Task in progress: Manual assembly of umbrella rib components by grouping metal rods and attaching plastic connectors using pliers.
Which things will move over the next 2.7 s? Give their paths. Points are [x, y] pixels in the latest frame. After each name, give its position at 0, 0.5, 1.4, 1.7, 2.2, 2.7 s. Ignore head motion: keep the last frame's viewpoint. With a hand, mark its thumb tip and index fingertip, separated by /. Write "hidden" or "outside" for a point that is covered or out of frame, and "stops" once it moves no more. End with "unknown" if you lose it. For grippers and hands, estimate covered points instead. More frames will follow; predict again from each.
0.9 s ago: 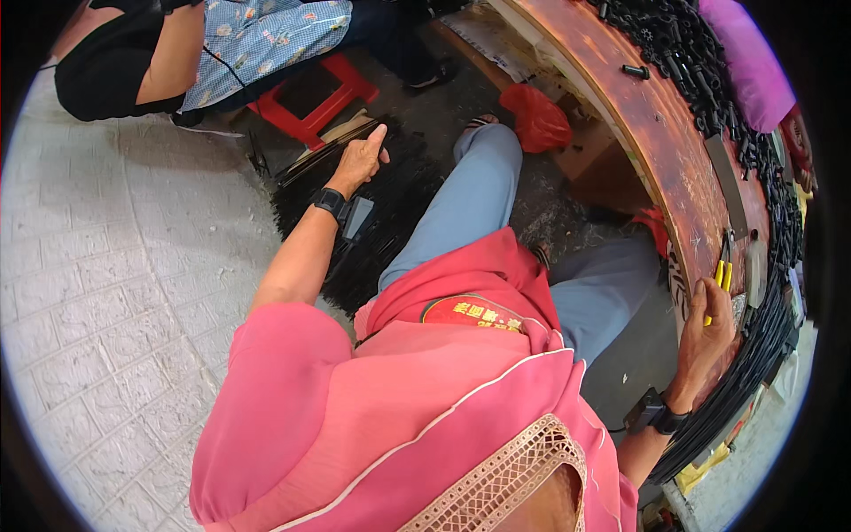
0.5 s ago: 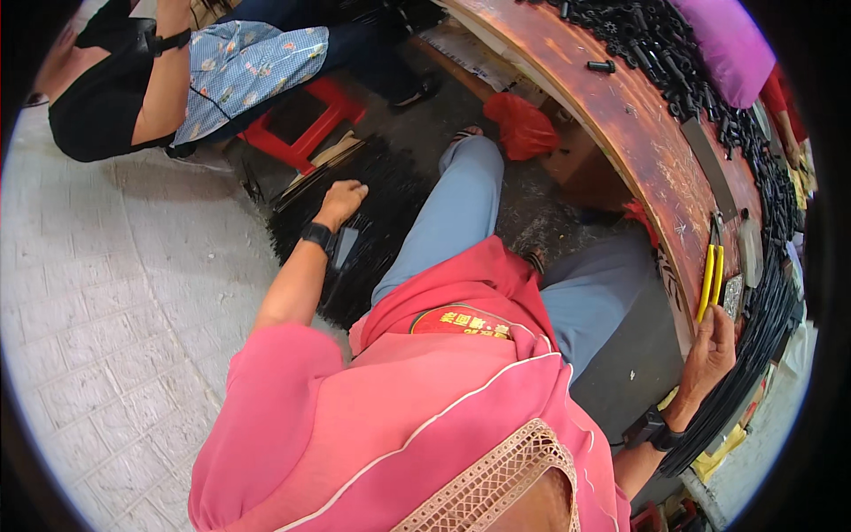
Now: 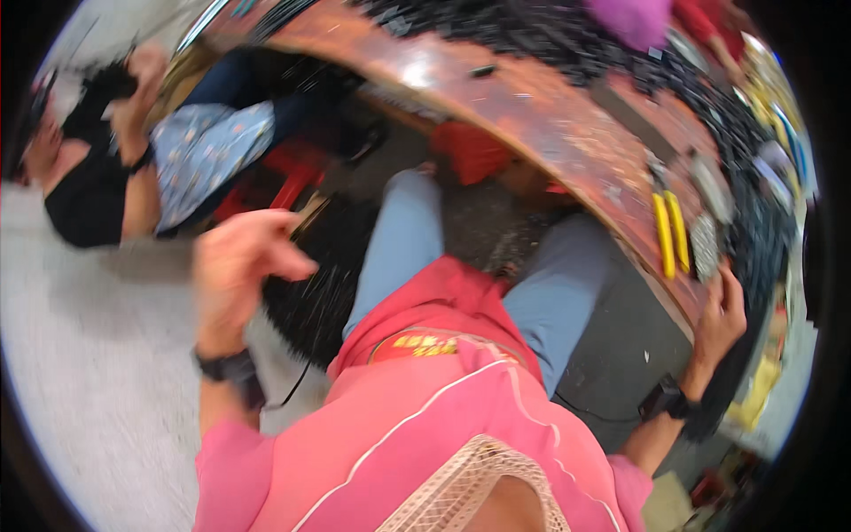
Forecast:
bundle of thin black metal rods: [751, 293] [751, 293] [746, 273] [748, 273] [752, 282] [742, 274]
left hand: [258, 229]/[286, 228] [168, 141]/[196, 133] unknown
right hand: [717, 276]/[719, 267] [738, 334]/[741, 331] [756, 304]/[761, 304] [752, 307]/[754, 312] [774, 289]/[773, 294] [756, 314]/[759, 311]

